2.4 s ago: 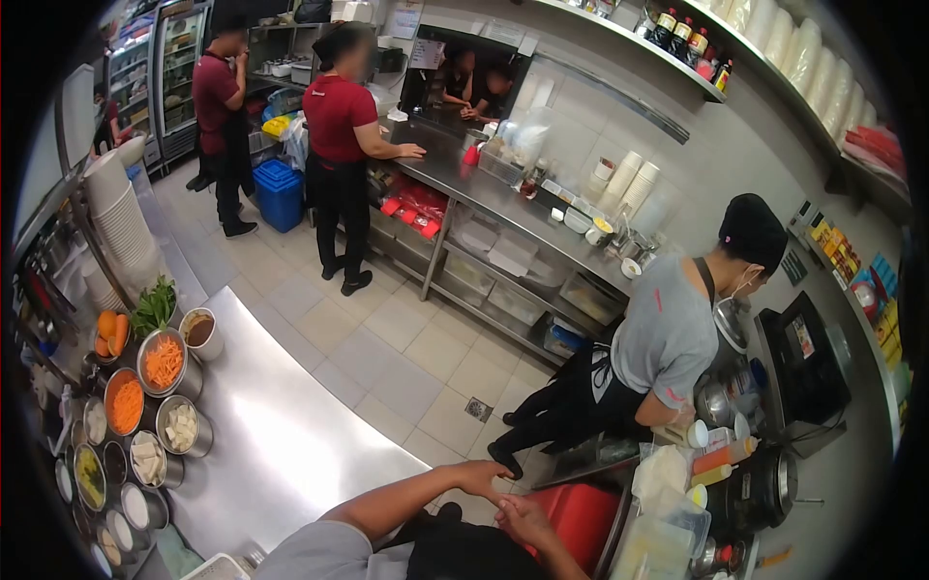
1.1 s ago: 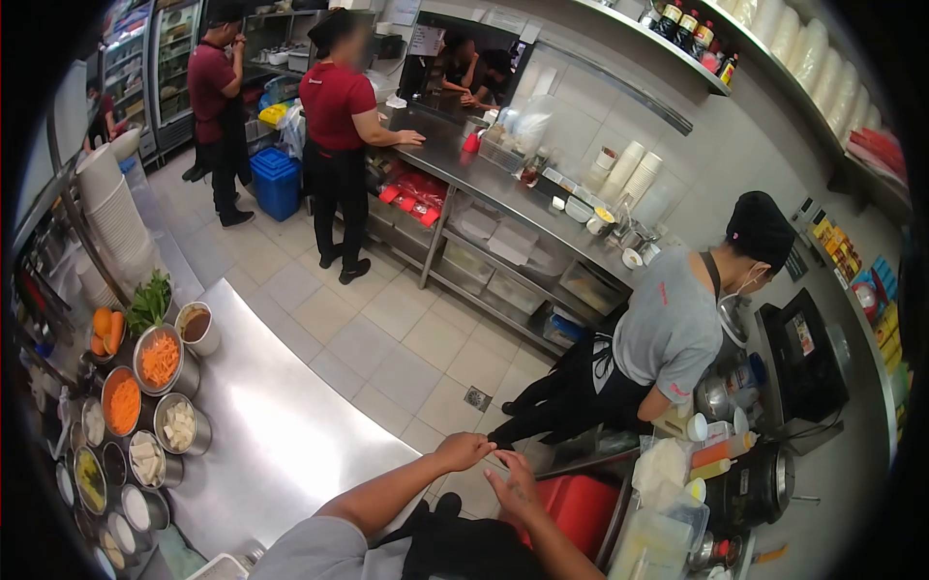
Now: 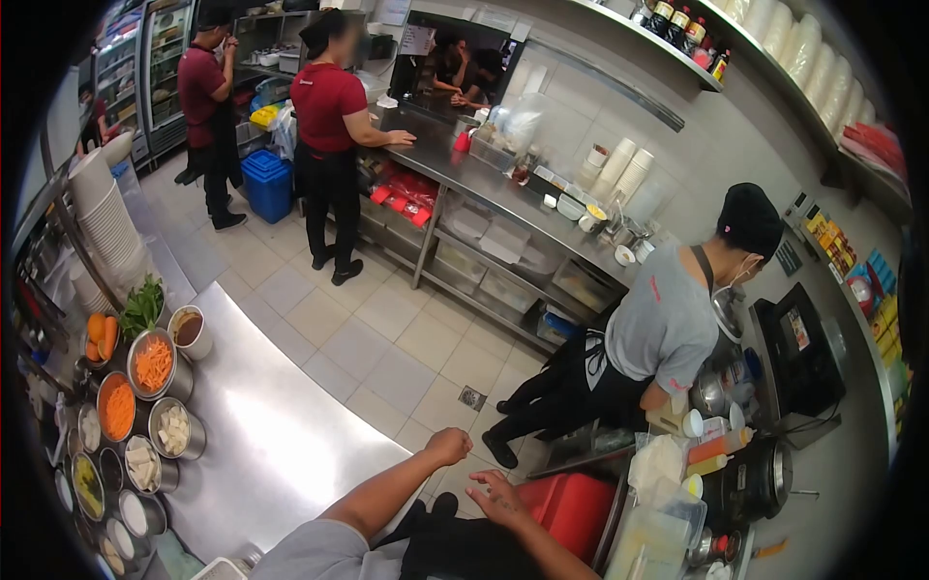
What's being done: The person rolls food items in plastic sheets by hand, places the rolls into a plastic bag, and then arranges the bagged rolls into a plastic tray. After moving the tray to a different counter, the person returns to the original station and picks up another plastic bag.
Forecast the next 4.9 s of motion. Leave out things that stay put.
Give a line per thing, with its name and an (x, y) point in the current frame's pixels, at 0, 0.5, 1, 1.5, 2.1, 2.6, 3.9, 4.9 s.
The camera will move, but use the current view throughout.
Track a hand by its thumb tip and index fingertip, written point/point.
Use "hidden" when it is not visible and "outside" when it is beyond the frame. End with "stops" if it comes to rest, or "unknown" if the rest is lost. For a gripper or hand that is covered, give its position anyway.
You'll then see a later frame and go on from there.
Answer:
left hand: (467, 442)/(466, 444) (468, 446)/(467, 444) (476, 435)/(467, 445) (463, 435)/(463, 437) (476, 469)/(471, 463) (483, 473)/(475, 457) (480, 475)/(477, 458) (479, 460)/(468, 456)

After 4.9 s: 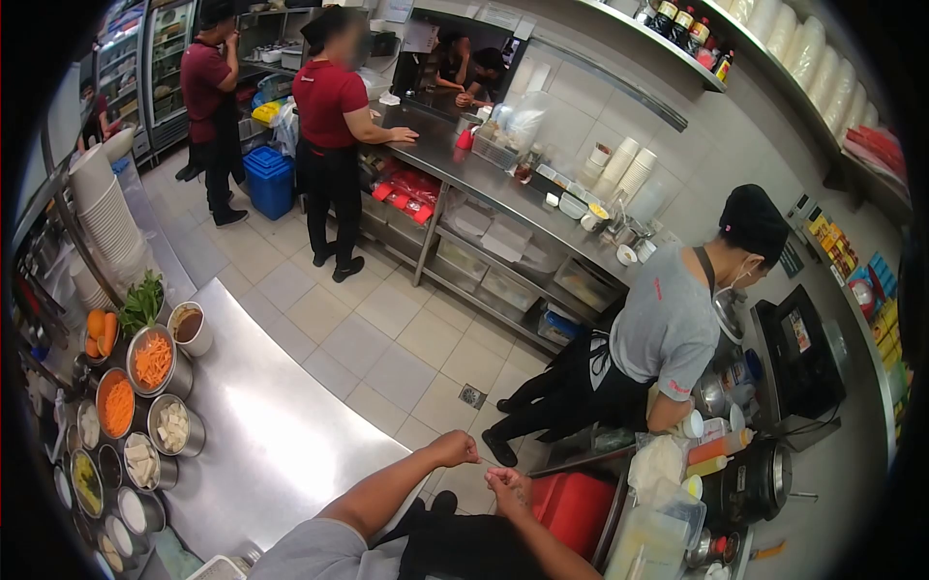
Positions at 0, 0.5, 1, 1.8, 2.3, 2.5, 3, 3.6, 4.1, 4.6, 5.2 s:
left hand: (479, 459)/(469, 455) (486, 444)/(461, 450) (475, 435)/(468, 437) (480, 449)/(466, 447) (480, 430)/(463, 443) (479, 430)/(465, 439) (481, 436)/(469, 444) (492, 480)/(502, 454) (486, 481)/(490, 457) stops
right hand: (486, 472)/(488, 468) (486, 472)/(487, 468) (484, 473)/(485, 470) (482, 478)/(488, 468) (491, 470)/(491, 480) (494, 468)/(494, 481) (490, 480)/(491, 479) (492, 480)/(493, 474) (486, 484)/(489, 484) stops

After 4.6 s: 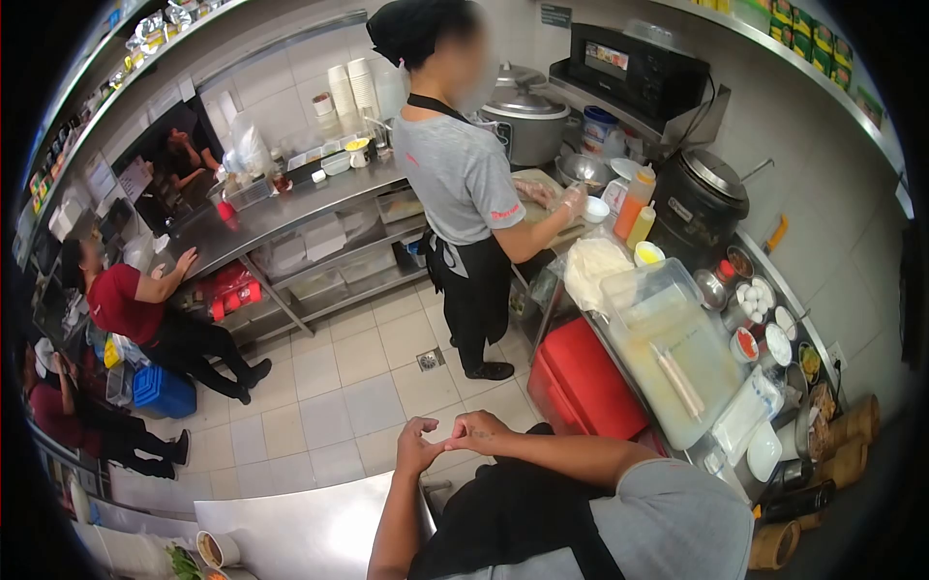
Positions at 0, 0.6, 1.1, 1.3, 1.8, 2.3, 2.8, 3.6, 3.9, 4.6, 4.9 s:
left hand: (451, 437)/(433, 422) (450, 436)/(434, 422) (447, 438)/(430, 421) (447, 438)/(429, 422) (446, 438)/(432, 423) (443, 438)/(429, 422) (444, 439)/(429, 422) (429, 421)/(426, 426) (417, 415)/(416, 437) (444, 436)/(432, 431) (453, 444)/(438, 428)
right hand: (448, 445)/(460, 437) (448, 448)/(458, 439) (446, 444)/(455, 436) (447, 441)/(452, 437) (448, 445)/(446, 441) (445, 442)/(448, 436) (442, 446)/(443, 440) (454, 426)/(450, 419) (449, 433)/(451, 427) (449, 435)/(446, 419) (450, 449)/(445, 437)

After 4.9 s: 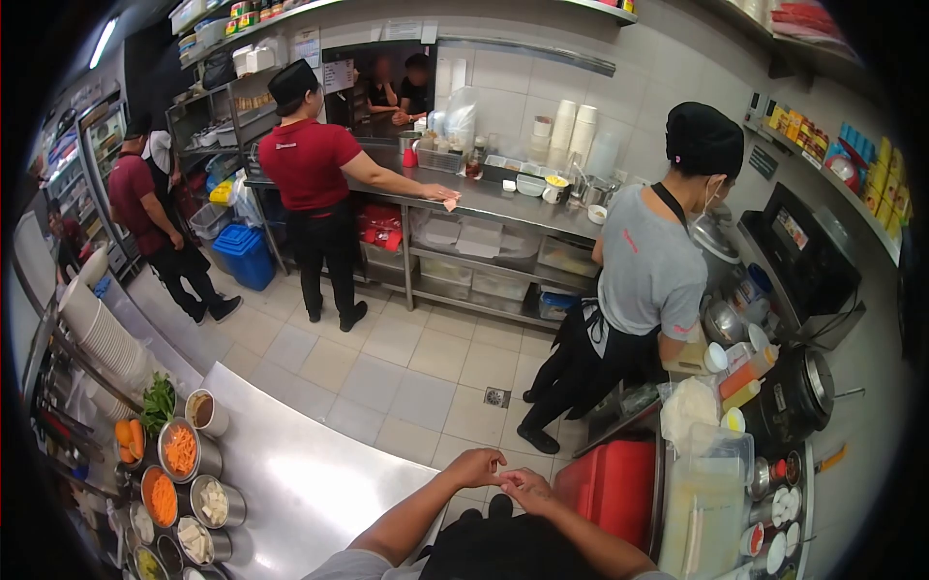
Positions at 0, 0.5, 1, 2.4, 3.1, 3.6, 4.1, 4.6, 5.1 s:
left hand: (506, 481)/(501, 461) (507, 473)/(501, 456) (504, 477)/(502, 457) (504, 453)/(492, 459) (509, 486)/(505, 457) (507, 486)/(505, 463) (500, 469)/(500, 460) stops
right hand: (502, 484)/(502, 472) (503, 478)/(507, 473) (497, 479)/(497, 475) (522, 463)/(520, 462) (524, 473)/(522, 455) (500, 464)/(499, 449) (486, 459)/(486, 440) (486, 462)/(487, 441) (490, 468)/(490, 465)

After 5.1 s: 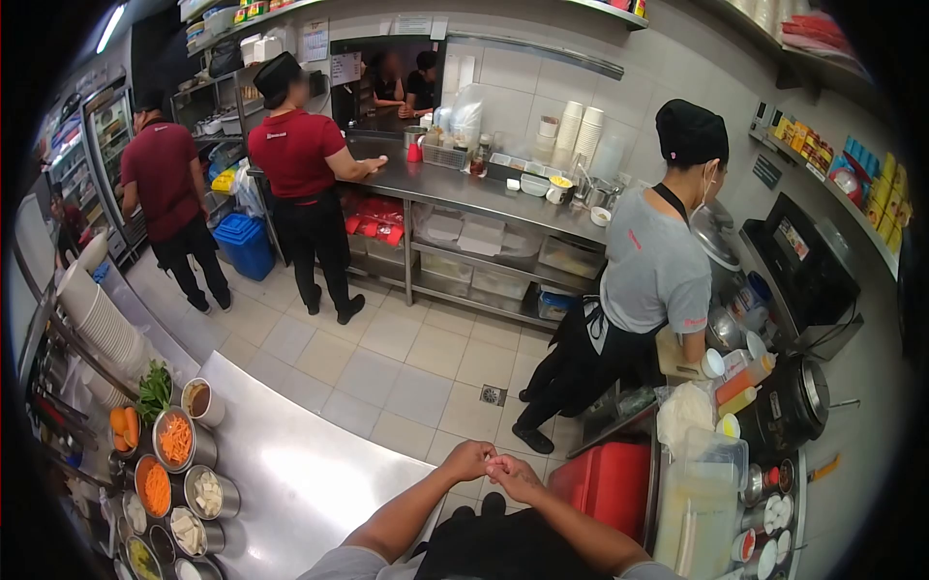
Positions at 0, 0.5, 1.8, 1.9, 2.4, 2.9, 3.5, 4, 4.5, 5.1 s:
left hand: (497, 463)/(491, 457) (499, 460)/(492, 453) (502, 463)/(487, 455) (502, 462)/(487, 454) (500, 443)/(485, 454) (507, 465)/(494, 457) stops
right hand: (488, 465)/(488, 463) (492, 462)/(494, 461) (500, 464)/(502, 457) (502, 464)/(505, 458) (504, 463)/(506, 462) (510, 452)/(508, 448) (491, 474)/(491, 469) (495, 476)/(498, 465) (513, 495)/(515, 480) (587, 516)/(587, 511)

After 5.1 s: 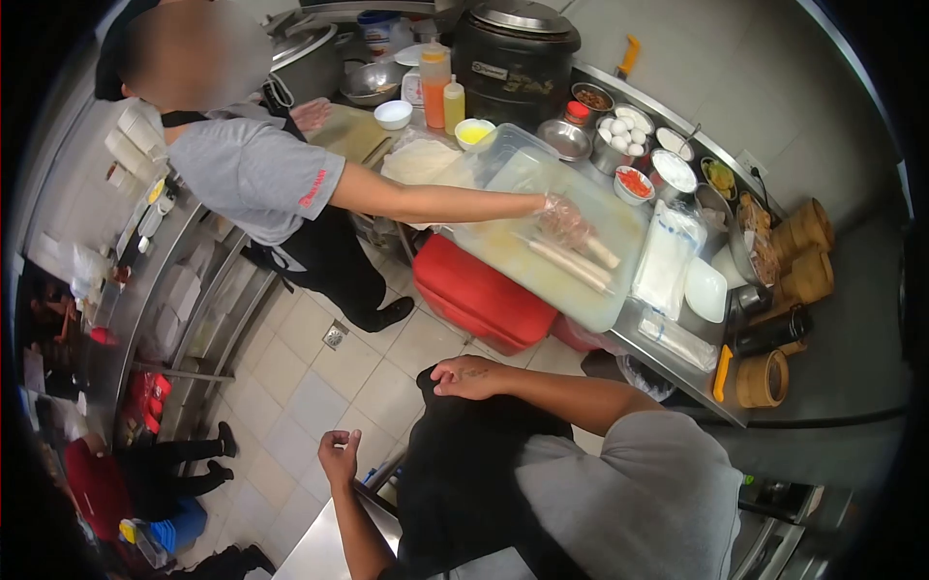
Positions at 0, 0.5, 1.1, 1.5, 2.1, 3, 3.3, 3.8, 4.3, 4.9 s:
left hand: (356, 430)/(346, 434) (376, 424)/(368, 429) (412, 384)/(407, 386) (547, 255)/(545, 248) (621, 228)/(617, 234) (447, 308)/(446, 308) (413, 326)/(407, 321) (548, 228)/(553, 219) stops
right hand: (436, 389)/(437, 376) (498, 339)/(499, 326) (600, 255)/(602, 250) (608, 258)/(609, 247) (606, 247)/(614, 215) (628, 279)/(634, 270) (616, 254)/(622, 244) (602, 257)/(605, 247) (602, 258)/(607, 249) (604, 261)/(612, 255)

